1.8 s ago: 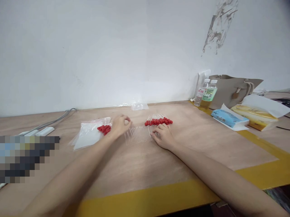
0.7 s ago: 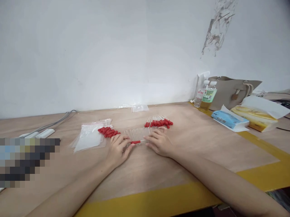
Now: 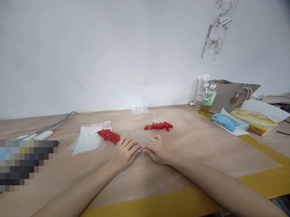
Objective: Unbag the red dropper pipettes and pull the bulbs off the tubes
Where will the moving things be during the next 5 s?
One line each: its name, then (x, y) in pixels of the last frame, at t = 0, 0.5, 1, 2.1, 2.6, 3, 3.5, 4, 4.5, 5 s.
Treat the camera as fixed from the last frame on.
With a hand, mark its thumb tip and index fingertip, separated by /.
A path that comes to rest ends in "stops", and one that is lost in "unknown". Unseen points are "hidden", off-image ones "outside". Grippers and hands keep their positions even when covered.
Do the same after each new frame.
red rubber dropper bulb: hidden hidden hidden (97, 127) (105, 131) hidden hidden hidden hidden hidden
clear dropper tube: (142, 149) (143, 151) (142, 152) (153, 136) hidden hidden hidden hidden hidden hidden
red rubber dropper bulb: hidden hidden hidden hidden hidden hidden (148, 127) (133, 134) (135, 144) hidden
clear dropper tube: hidden hidden hidden hidden hidden hidden hidden (143, 130) (144, 143) (142, 149)
left hand: (139, 150)/(140, 147) (139, 151)/(137, 154) (138, 152)/(136, 156) (101, 128)/(103, 123) (112, 129)/(109, 131) (126, 130)/(125, 131) (148, 125)/(144, 129) (133, 135)/(130, 135) (136, 146)/(136, 144) (140, 149)/(139, 150)
right hand: (144, 150)/(146, 152) (143, 153)/(144, 153) (150, 151)/(143, 151) (154, 138)/(152, 135) (154, 136)/(152, 133) (156, 135)/(154, 135) (156, 135)/(154, 136) (154, 135)/(156, 123) (149, 145)/(142, 142) (145, 149)/(143, 148)

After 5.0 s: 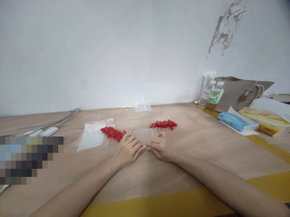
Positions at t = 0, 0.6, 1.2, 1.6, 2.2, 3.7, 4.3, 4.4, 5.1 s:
red rubber dropper bulb: hidden hidden (113, 130) (103, 125) (113, 128) hidden hidden hidden hidden
clear dropper tube: (145, 146) (146, 150) (160, 133) (159, 135) hidden hidden hidden hidden hidden
red rubber dropper bulb: hidden hidden hidden hidden hidden hidden (136, 141) (139, 142) (143, 147)
clear dropper tube: hidden hidden hidden hidden hidden hidden (146, 140) (148, 142) (147, 147)
left hand: (143, 147)/(142, 148) (142, 150)/(139, 153) (123, 134)/(127, 134) (107, 127)/(106, 121) (115, 130)/(117, 128) (149, 118)/(147, 119) (135, 143)/(135, 142) (137, 144)/(137, 143) (142, 147)/(142, 148)
right hand: (148, 147)/(146, 146) (154, 149)/(146, 148) (162, 133)/(157, 128) (161, 133)/(157, 131) (152, 141)/(154, 136) (160, 132)/(159, 133) (151, 145)/(148, 137) (149, 146)/(147, 140) (148, 148)/(148, 147)

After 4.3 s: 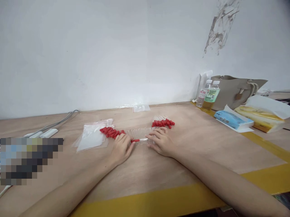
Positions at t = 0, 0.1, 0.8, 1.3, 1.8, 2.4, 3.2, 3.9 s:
red rubber dropper bulb: (135, 140) (138, 141) (141, 146) (140, 149) (101, 130) hidden hidden hidden
clear dropper tube: (145, 139) (146, 141) (145, 146) (145, 149) (158, 133) hidden hidden hidden
red rubber dropper bulb: hidden hidden hidden hidden hidden hidden (154, 124) (148, 121)
left hand: (134, 143)/(133, 142) (136, 143)/(136, 142) (140, 146)/(140, 147) (139, 149)/(139, 151) (117, 131)/(120, 128) (119, 133)/(118, 133) (154, 122)/(152, 124) (148, 120)/(146, 125)
right hand: (149, 144)/(146, 137) (147, 145)/(145, 140) (146, 147)/(146, 146) (149, 149)/(147, 148) (161, 131)/(158, 128) (152, 138)/(154, 132) (163, 131)/(160, 130) (162, 131)/(160, 129)

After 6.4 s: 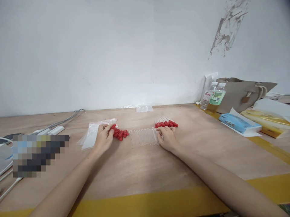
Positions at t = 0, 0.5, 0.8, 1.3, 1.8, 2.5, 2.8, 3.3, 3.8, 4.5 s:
red rubber dropper bulb: hidden hidden hidden hidden (159, 124) (141, 141) (141, 143) hidden hidden (105, 121)
clear dropper tube: hidden hidden hidden hidden hidden (150, 141) (150, 144) (147, 147) (148, 149) (158, 135)
left hand: (113, 129)/(116, 125) (113, 127)/(111, 127) (120, 133)/(119, 132) (144, 132)/(142, 132) (160, 122)/(156, 125) (137, 142)/(138, 141) (139, 145)/(140, 142) (143, 147)/(145, 148) (142, 148)/(143, 152) (108, 121)/(111, 120)
right hand: (159, 133)/(156, 131) (151, 138)/(153, 135) (151, 140)/(153, 133) (162, 134)/(162, 135) (163, 134)/(163, 136) (155, 143)/(151, 139) (151, 144)/(149, 143) (149, 148)/(150, 150) (152, 149)/(151, 150) (158, 132)/(155, 131)

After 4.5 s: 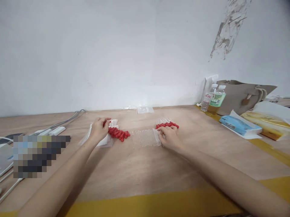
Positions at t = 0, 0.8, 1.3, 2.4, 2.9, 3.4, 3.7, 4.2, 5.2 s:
red rubber dropper bulb: hidden hidden (162, 125) (141, 147) hidden hidden hidden (107, 127) hidden
clear dropper tube: hidden hidden hidden (150, 147) (148, 151) (150, 150) (159, 136) hidden hidden
left hand: (110, 121)/(112, 120) (129, 125)/(129, 127) (167, 128)/(161, 126) (137, 148)/(139, 147) (145, 151)/(145, 152) (139, 150)/(139, 155) (125, 137)/(127, 138) (112, 128)/(112, 122) (133, 142)/(133, 141)
right hand: (160, 133)/(156, 132) (156, 129)/(158, 134) (169, 133)/(168, 137) (153, 147)/(149, 142) (151, 152)/(151, 154) (158, 149)/(156, 150) (162, 136)/(157, 134) (145, 142)/(149, 139) (162, 126)/(161, 127)

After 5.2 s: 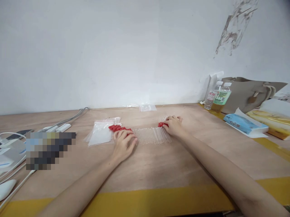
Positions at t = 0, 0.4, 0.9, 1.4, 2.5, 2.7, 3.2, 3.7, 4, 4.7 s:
red rubber dropper bulb: (165, 124) (165, 124) (154, 131) (144, 141) (114, 120) (110, 117) (111, 124) hidden hidden hidden
clear dropper tube: hidden hidden (147, 130) (150, 138) (162, 132) (157, 129) hidden hidden hidden hidden
left hand: (136, 139)/(136, 138) (139, 142)/(140, 138) (146, 142)/(147, 132) (146, 142)/(149, 139) (129, 128)/(131, 129) (112, 117)/(111, 113) (114, 121)/(114, 124) (123, 127)/(124, 127) (152, 144)/(153, 136) (152, 144)/(156, 136)
right hand: (165, 124)/(163, 125) (166, 119)/(164, 121) (159, 132)/(155, 130) (153, 141)/(150, 133) (164, 132)/(159, 130) (159, 131)/(156, 131) (149, 135)/(152, 136) (165, 122)/(164, 123) (158, 124)/(160, 125) (164, 119)/(163, 124)

